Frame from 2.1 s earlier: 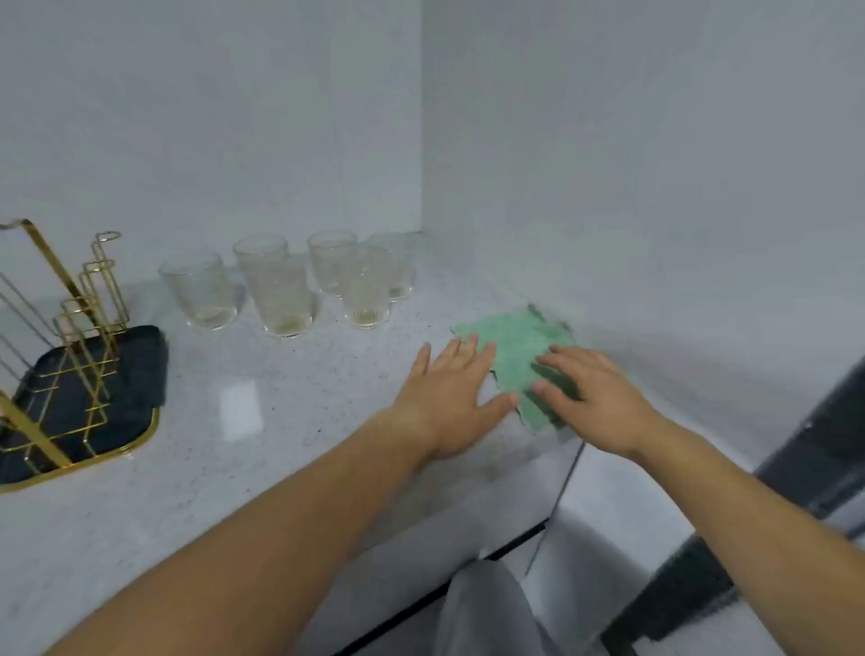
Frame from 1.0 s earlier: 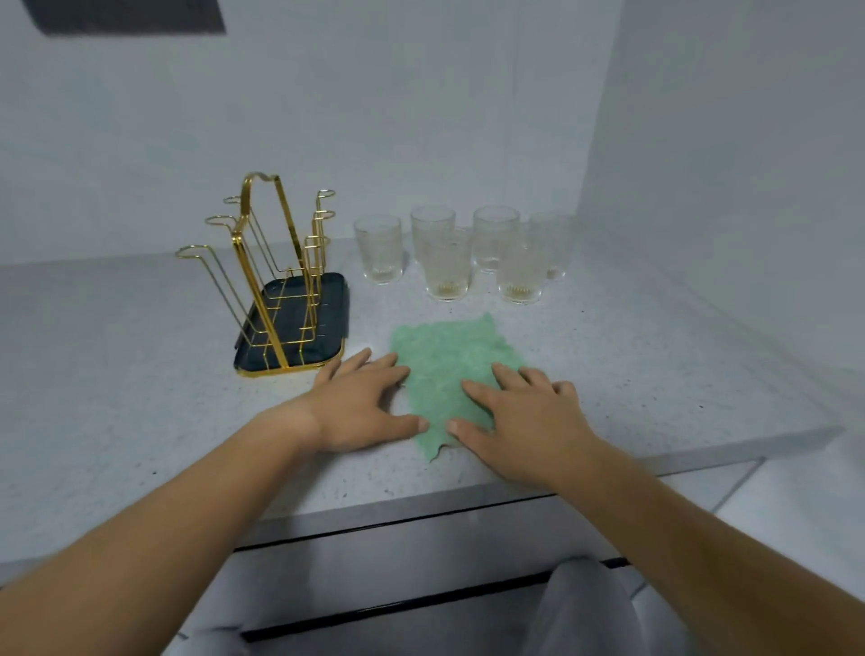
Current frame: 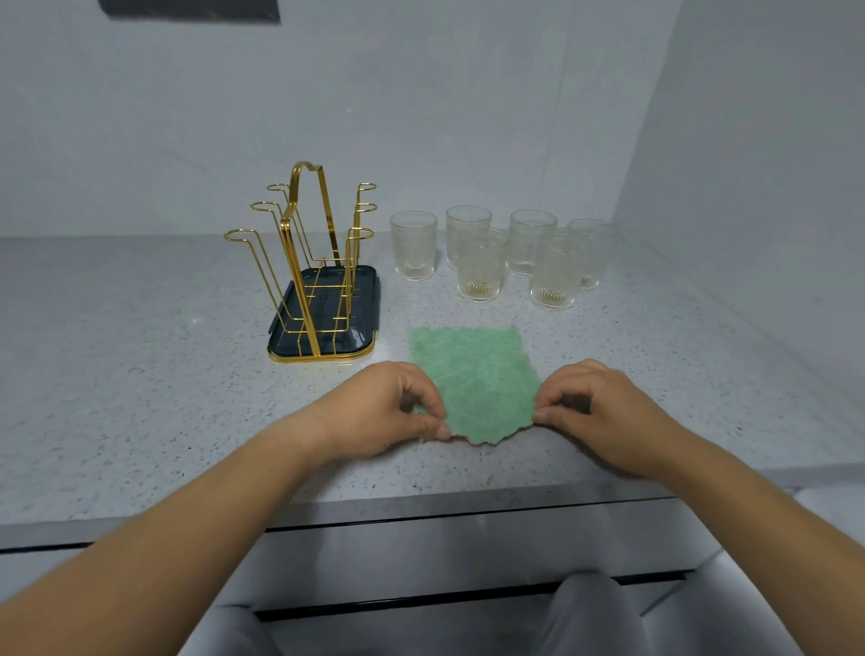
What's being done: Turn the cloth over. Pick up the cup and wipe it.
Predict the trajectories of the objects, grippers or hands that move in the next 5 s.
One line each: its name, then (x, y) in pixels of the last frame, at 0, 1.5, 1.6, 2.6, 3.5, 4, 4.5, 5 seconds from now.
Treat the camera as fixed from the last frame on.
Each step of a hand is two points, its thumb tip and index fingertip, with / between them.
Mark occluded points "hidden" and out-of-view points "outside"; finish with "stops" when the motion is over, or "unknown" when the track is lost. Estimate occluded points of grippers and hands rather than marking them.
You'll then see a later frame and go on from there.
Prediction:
green and pink cloth: (476, 383) (629, 285) (643, 292) (599, 269) (472, 285) (471, 302) (467, 316) (465, 327)
clear embossed glass cup: (556, 273) (556, 273) (556, 273) (558, 271) (448, 296) (452, 299) (456, 298) (461, 302)
left hand: (452, 432)/(446, 429) (549, 295)/(522, 276) (566, 294)/(524, 265) (571, 279)/(555, 265) (435, 262)/(448, 277) (439, 256)/(462, 272) (449, 263)/(458, 281) (448, 263)/(457, 287)
right hand: (529, 417)/(536, 424) (638, 247)/(614, 253) (657, 262)/(649, 269) (619, 244)/(594, 267) (470, 234)/(463, 231) (470, 246)/(482, 224) (477, 258)/(449, 268) (468, 281)/(452, 308)

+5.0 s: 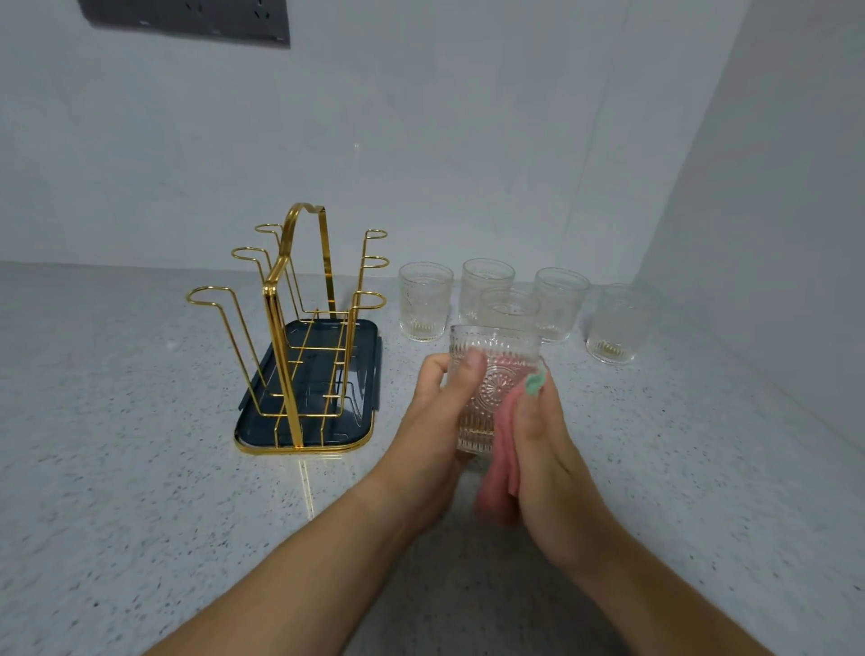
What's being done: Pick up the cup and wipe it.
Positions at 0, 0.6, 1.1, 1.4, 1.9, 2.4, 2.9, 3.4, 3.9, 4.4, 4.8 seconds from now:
green and pink cloth: (506, 440) (507, 434) (499, 434) (512, 390) (544, 383) (550, 376) (536, 443) (512, 428) (545, 404) (521, 400) (519, 439)
clear embossed glass cup: (489, 388) (490, 384) (477, 374) (471, 376) (497, 383) (494, 395) (513, 427) (501, 417) (522, 395) (503, 379) (512, 414)
left hand: (485, 350)/(484, 369) (495, 359)/(482, 365) (459, 339)/(482, 351) (444, 343)/(496, 349) (487, 353)/(494, 359) (480, 350)/(511, 362) (514, 369)/(516, 395) (501, 376)/(500, 392) (498, 368)/(505, 374) (452, 338)/(528, 396) (468, 358)/(483, 416)
right hand: (516, 382)/(484, 404) (529, 362)/(481, 366) (513, 375)/(496, 341) (517, 314)/(482, 316) (570, 310)/(519, 313) (553, 354)/(523, 369) (517, 507)/(491, 488) (482, 480)/(471, 462) (518, 364)/(507, 410) (485, 419)/(463, 429) (488, 472)/(484, 475)

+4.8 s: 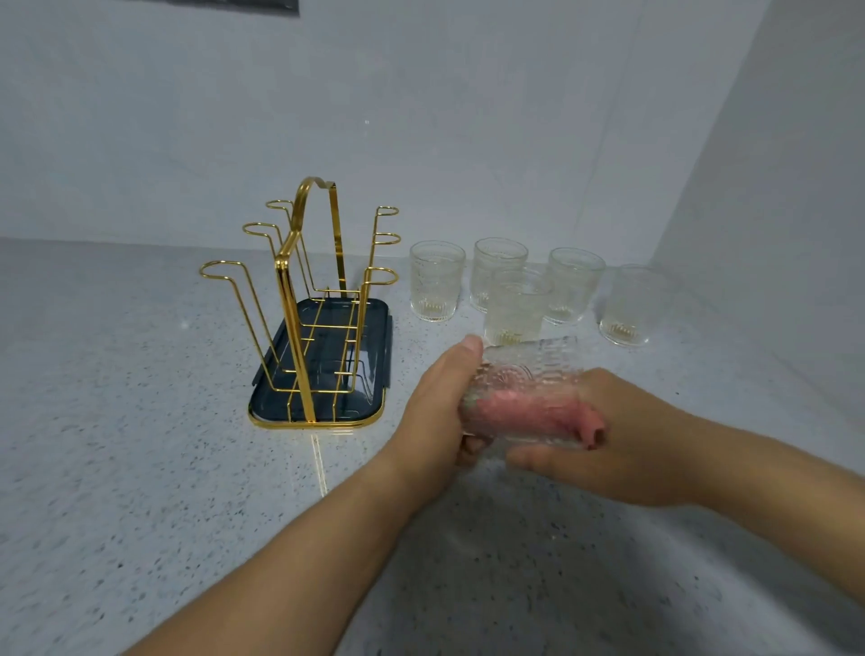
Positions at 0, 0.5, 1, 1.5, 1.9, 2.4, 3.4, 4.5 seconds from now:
green and pink cloth: (531, 417) (545, 380) (562, 364) (533, 376) (538, 357) (541, 360) (540, 397) (550, 376)
clear embossed glass cup: (524, 392) (536, 385) (548, 355) (510, 371) (497, 361) (494, 373) (498, 382) (503, 383)
left hand: (481, 335)/(495, 394) (497, 342)/(502, 380) (510, 334)/(538, 360) (474, 326)/(525, 371) (460, 322)/(515, 358) (493, 343)/(486, 360) (483, 336)/(535, 384) (499, 329)/(511, 385)
right hand: (500, 448)/(495, 452) (512, 399)/(507, 406) (548, 394)/(533, 391) (510, 390)/(491, 390) (606, 318)/(526, 333) (545, 320)/(522, 361) (548, 375)/(541, 414) (565, 356)/(544, 400)

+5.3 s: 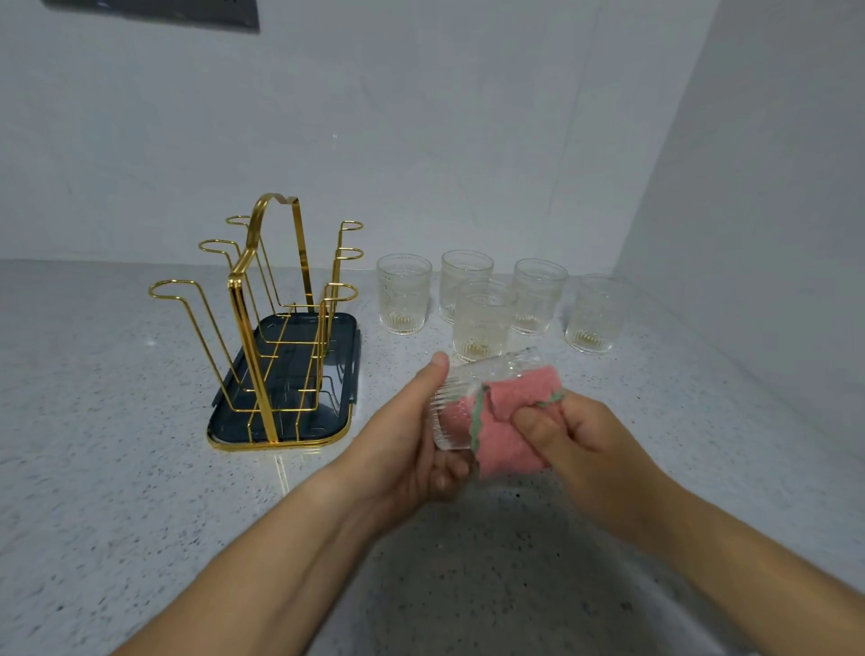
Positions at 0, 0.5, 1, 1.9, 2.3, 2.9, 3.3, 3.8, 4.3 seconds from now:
green and pink cloth: (512, 422) (517, 392) (535, 391) (517, 434) (537, 438) (578, 393) (558, 398) (536, 425) (540, 451)
clear embossed glass cup: (480, 400) (471, 392) (483, 407) (483, 400) (491, 453) (463, 374) (492, 382) (480, 379) (475, 356)
left hand: (456, 354)/(497, 410) (473, 358)/(496, 400) (511, 407)/(503, 390) (458, 355)/(487, 432) (509, 400)/(540, 438) (485, 360)/(501, 354) (536, 359)/(512, 343) (527, 352)/(498, 334) (506, 330)/(471, 300)
right hand: (509, 410)/(524, 457) (523, 371)/(508, 419) (544, 370)/(513, 409) (509, 424)/(514, 452) (530, 411)/(540, 457) (604, 376)/(560, 384) (575, 351)/(503, 337) (547, 376)/(491, 363) (561, 399)/(535, 349)

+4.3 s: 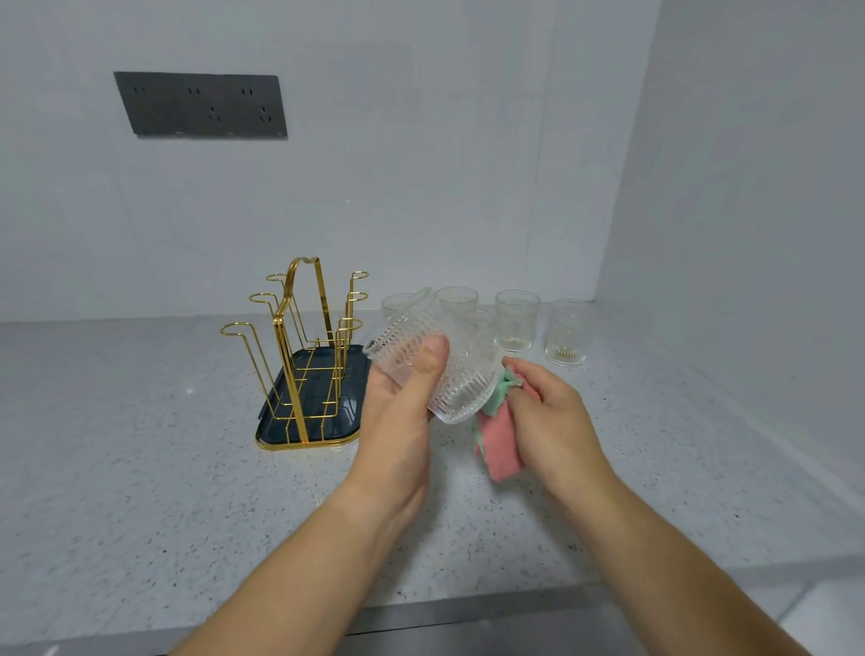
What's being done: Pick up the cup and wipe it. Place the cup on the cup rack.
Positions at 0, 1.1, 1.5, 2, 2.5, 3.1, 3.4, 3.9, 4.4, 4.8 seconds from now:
green and pink cloth: (499, 430) (502, 447) (556, 415) (585, 445) stops
clear embossed glass cup: (435, 357) (450, 389) (450, 408) (452, 366) (317, 212) (255, 231) (262, 254) (273, 273) (283, 300) (285, 304)
left hand: (446, 336)/(435, 322) (490, 394)/(450, 365) (479, 409)/(456, 382) (473, 383)/(452, 343) (251, 138)/(251, 147) (253, 232)/(252, 212) (259, 256)/(256, 236) (270, 275)/(266, 255) (281, 303)/(275, 279) (278, 301)/(276, 284)
right hand: (507, 389)/(489, 355) (528, 396)/(486, 391) (552, 427)/(549, 454) (492, 370)/(432, 379) (347, 181)/(347, 203) (220, 197)/(247, 176) (235, 220)/(255, 208) (247, 245)/(268, 232) (267, 273)/(279, 266) (268, 262)/(279, 266)

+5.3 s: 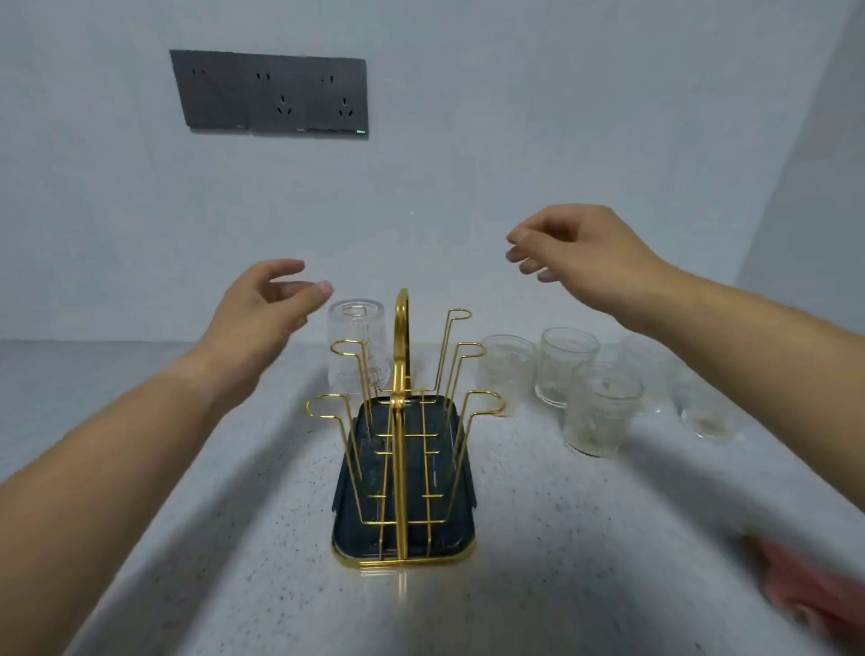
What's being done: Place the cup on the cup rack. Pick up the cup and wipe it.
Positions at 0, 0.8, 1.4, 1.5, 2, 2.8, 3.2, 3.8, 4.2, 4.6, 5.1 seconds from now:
green and pink cloth: (811, 590) (811, 590) (811, 590) (811, 590) (811, 590) (779, 572) (777, 509) (706, 482) (678, 437) (682, 543) (673, 534)
clear embossed glass cup: (601, 411) (601, 411) (603, 409) (615, 400) (645, 476) (649, 514) (646, 513) (630, 506) (631, 496) (608, 503) (594, 491)
left hand: (327, 290)/(309, 268) (635, 394)/(567, 369) (619, 401)/(615, 390) (627, 393)/(623, 376) (684, 463)/(647, 447) (653, 497)/(665, 481) (630, 492)/(663, 480) (646, 486)/(627, 466) (618, 478)/(659, 465) (625, 462)/(595, 461) (621, 460)/(605, 469)
right hand: (520, 234)/(511, 249) (664, 436)/(656, 402) (628, 423)/(625, 388) (639, 409)/(638, 373) (775, 498)/(741, 482) (782, 631)/(770, 586) (806, 465)/(772, 472) (735, 464)/(706, 511) (714, 462)/(673, 431) (699, 607)/(704, 496) (696, 621)/(691, 496)

